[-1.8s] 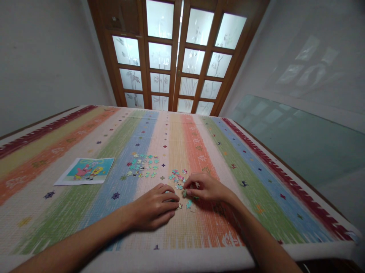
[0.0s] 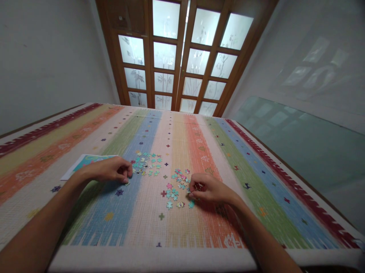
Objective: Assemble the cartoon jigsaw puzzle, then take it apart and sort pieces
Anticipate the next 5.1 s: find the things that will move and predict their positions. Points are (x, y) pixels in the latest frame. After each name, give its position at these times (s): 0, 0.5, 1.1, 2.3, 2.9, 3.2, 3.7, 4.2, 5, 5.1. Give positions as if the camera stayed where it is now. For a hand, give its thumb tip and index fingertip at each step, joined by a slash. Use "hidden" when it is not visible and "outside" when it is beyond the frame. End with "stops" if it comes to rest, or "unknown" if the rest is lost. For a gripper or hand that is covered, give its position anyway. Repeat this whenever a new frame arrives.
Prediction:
teal jigsaw piece: (192, 205) (192, 205) (192, 205) (192, 204) (191, 204) (191, 203) (176, 197) (170, 196) (143, 179) (142, 178)
pale turquoise jigsaw piece: (189, 191) (184, 194) (178, 197) (136, 178) stops
left hand: (129, 181)/(127, 180) (131, 178)/(123, 175) (165, 192)/(164, 186) (135, 182)/(139, 178) (131, 181)/(136, 177) (134, 181)/(137, 177) (176, 207)/(175, 196) (169, 198)/(166, 196) (141, 181)/(139, 179) (140, 180)/(138, 178)
right hand: (189, 196)/(193, 194) (186, 195)/(189, 195) (180, 197)/(182, 198) (195, 207)/(190, 203) (196, 205)/(190, 205) (194, 205)/(192, 205) (177, 202)/(180, 199) (177, 194)/(179, 195) (186, 179)/(188, 183) (186, 178)/(188, 183)

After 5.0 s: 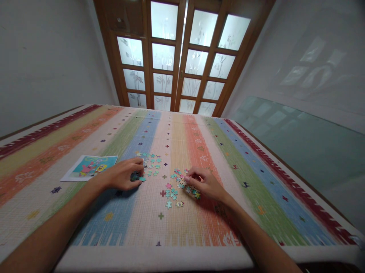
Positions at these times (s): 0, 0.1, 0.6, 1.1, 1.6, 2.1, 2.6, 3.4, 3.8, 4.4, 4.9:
teal jigsaw piece: hidden hidden hidden hidden hidden hidden (195, 193) (195, 193) (196, 194) (196, 193) (180, 199)
left hand: (140, 181)/(139, 179) (140, 180)/(137, 179) (140, 180)/(138, 181) (139, 178)/(139, 179) (127, 179)/(125, 179) (126, 179)/(126, 178) (154, 186)/(154, 187) (166, 195)/(168, 198) (166, 195)/(169, 198) (166, 195)/(172, 196) (177, 206)/(178, 196)
right hand: (185, 179)/(187, 183) (185, 178)/(187, 182) (185, 178)/(188, 183) (185, 179)/(188, 184) (188, 175)/(190, 180) (192, 173)/(194, 178) (199, 191)/(196, 189) (202, 194)/(197, 194) (202, 198)/(197, 195) (202, 196)/(199, 195) (184, 204)/(181, 201)

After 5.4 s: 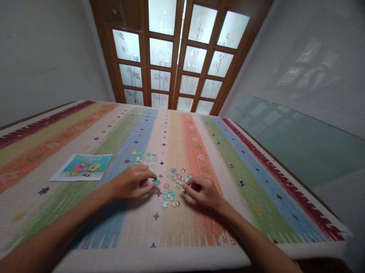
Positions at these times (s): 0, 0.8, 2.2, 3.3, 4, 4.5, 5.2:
teal jigsaw piece: (157, 182) (142, 179) stops
left hand: (155, 185)/(156, 185) (141, 183)/(139, 180) (143, 184)/(143, 182) (132, 182)/(138, 184) (147, 185)/(146, 183) (147, 183)/(146, 183) (153, 185)/(156, 184)
right hand: (184, 187)/(187, 193) (200, 170)/(203, 180) (199, 171)/(203, 181) (199, 171)/(203, 182) (203, 180)/(203, 183) (206, 186)/(205, 186) (202, 189)/(199, 188)

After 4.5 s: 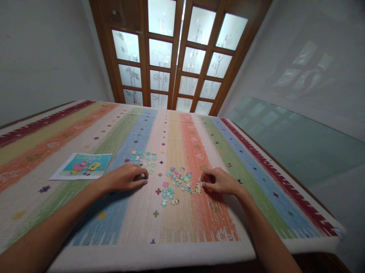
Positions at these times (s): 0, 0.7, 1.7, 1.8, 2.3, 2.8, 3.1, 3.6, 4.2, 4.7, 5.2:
small colourful jigsaw piece: hidden (197, 186) (193, 183) (191, 183) (158, 184) (162, 168) hidden hidden hidden hidden hidden
light green jigsaw piece: hidden hidden hidden hidden hidden hidden hidden (187, 182) (169, 194) (119, 185) (117, 185)
left hand: (147, 182)/(146, 182) (152, 183)/(155, 182) (161, 196)/(167, 191) (162, 198)/(168, 191) (167, 215)/(169, 208) (166, 215)/(168, 209) (167, 213)/(169, 208) (168, 205)/(171, 201) (170, 200)/(166, 197) (118, 189)/(119, 184) (116, 191)/(117, 183)
right hand: (205, 185)/(203, 185) (201, 188)/(198, 186) (193, 184)/(194, 184) (192, 182)/(194, 183) (159, 183)/(158, 184) (164, 169)/(163, 171) (188, 179)/(185, 178) (188, 183)/(191, 181) (169, 198)/(174, 196) (176, 183)/(180, 184) (184, 170)/(189, 173)

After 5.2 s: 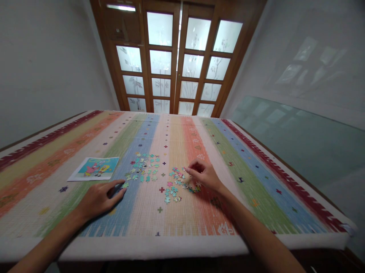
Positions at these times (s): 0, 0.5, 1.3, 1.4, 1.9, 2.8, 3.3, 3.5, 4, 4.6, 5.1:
left hand: (124, 190)/(125, 183) (126, 189)/(129, 184) (180, 189)/(183, 187) (182, 184)/(186, 181) (178, 183)/(179, 185) (187, 189)/(188, 189) (186, 185)/(186, 190) (185, 187)/(184, 190) (173, 179)/(176, 179) (167, 196)/(166, 201) (169, 191)/(165, 198)
right hand: (185, 169)/(190, 172) (199, 158)/(203, 161) (203, 185)/(202, 181) (204, 185)/(202, 180) (203, 181)/(203, 180) (205, 186)/(206, 183) (204, 188)/(208, 187) (201, 186)/(201, 186) (199, 185)/(201, 186) (203, 177)/(202, 179) (204, 182)/(206, 183)

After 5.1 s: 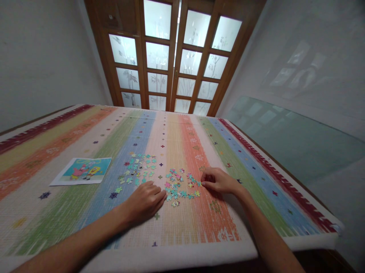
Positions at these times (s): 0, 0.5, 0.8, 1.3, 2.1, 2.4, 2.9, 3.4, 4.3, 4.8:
left hand: (166, 196)/(162, 202) (168, 198)/(169, 191) (169, 199)/(170, 188) (174, 201)/(169, 186) (174, 197)/(173, 181) (171, 195)/(175, 185) (168, 193)/(173, 183) (165, 197)/(171, 187) (172, 211)/(178, 209) (172, 216)/(165, 223)
right hand: (202, 184)/(204, 186) (201, 182)/(198, 182) (196, 181)/(189, 178) (193, 180)/(187, 183) (190, 183)/(180, 175) (178, 190)/(171, 174) (181, 193)/(175, 174) (184, 204)/(176, 176) (174, 206)/(168, 182) (172, 198)/(166, 182)

